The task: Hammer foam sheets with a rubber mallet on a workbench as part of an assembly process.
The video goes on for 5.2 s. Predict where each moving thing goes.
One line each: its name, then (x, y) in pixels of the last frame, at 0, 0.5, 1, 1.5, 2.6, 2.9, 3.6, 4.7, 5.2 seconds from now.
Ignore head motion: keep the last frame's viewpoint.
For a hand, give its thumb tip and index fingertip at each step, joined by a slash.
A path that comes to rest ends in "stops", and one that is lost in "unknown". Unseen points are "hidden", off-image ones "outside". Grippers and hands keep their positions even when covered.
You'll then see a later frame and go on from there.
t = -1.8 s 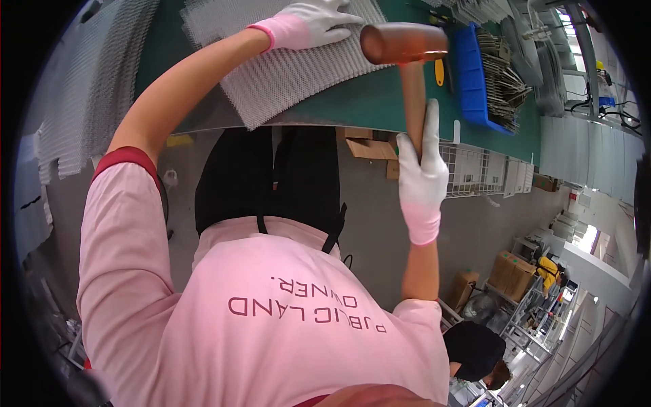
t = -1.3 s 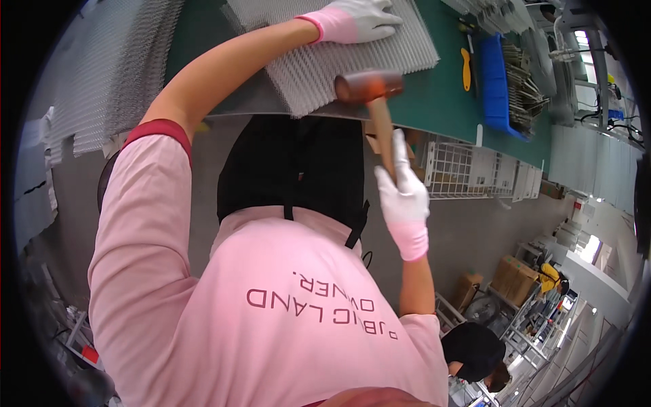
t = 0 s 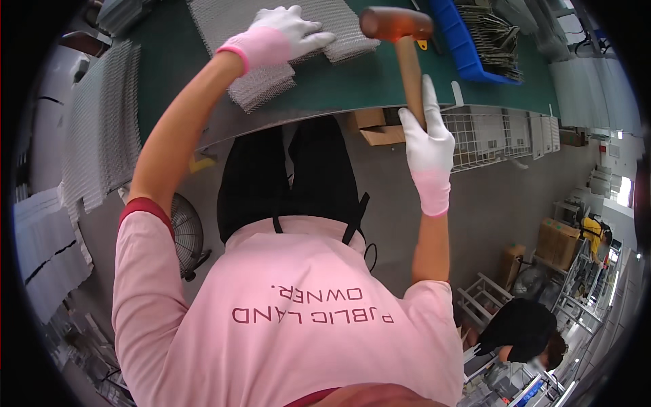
rubber mallet with wooden handle: (407, 57) (379, 67) (329, 58) (291, 120) (413, 78) (413, 46) (353, 62) (397, 102) (375, 57)
notched silver mesh sheet stack: (280, 36) (278, 38) (272, 42) (289, 34) (270, 53) (271, 43) (267, 47) (273, 64) (264, 48)
left hand: (322, 49)/(313, 31) (301, 40)/(313, 28) (287, 38)/(295, 25) (262, 38)/(268, 6) (289, 37)/(276, 18) (272, 58)/(282, 33) (279, 53)/(285, 27) (276, 87)/(248, 62) (294, 40)/(306, 26)
right hand: (401, 114)/(424, 79) (390, 117)/(402, 77) (339, 147)/(357, 98) (319, 175)/(325, 129) (402, 143)/(424, 113) (411, 112)/(428, 77) (354, 135)/(371, 89) (390, 167)/(411, 131) (395, 98)/(404, 65)

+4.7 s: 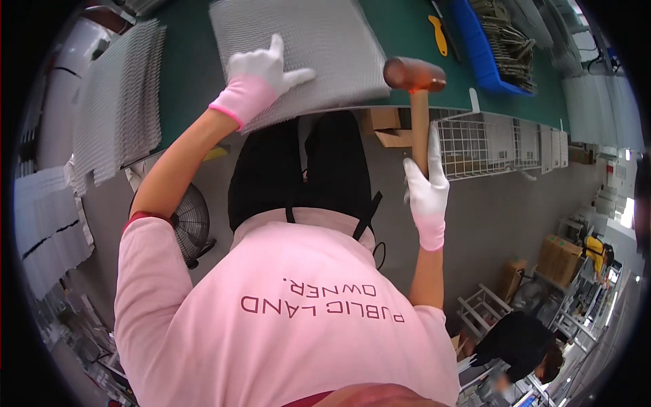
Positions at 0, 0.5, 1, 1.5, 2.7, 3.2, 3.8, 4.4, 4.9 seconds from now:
rubber mallet with wooden handle: (419, 102) (400, 58) (394, 61) (343, 115) (439, 71) (438, 67) (434, 43) (394, 83) (418, 96)
notched silver mesh sheet stack: (300, 56) (292, 40) (295, 43) (301, 36) (302, 13) (303, 32) (307, 47) (322, 38) (322, 38)
left hand: (302, 78)/(275, 53) (322, 35)/(334, 23) (330, 47)/(339, 26) (317, 37)/(325, 14) (223, 14)/outside (320, 43)/(323, 18) (323, 41)/(327, 17) (343, 33)/(339, 9) (298, 37)/(284, 4)
right hand: (407, 164)/(429, 131) (416, 99)/(425, 69) (388, 123)/(400, 80) (359, 169)/(376, 129) (347, 33)/(341, 26) (413, 92)/(441, 73) (434, 101)/(444, 65) (408, 138)/(418, 97) (424, 153)/(443, 118)

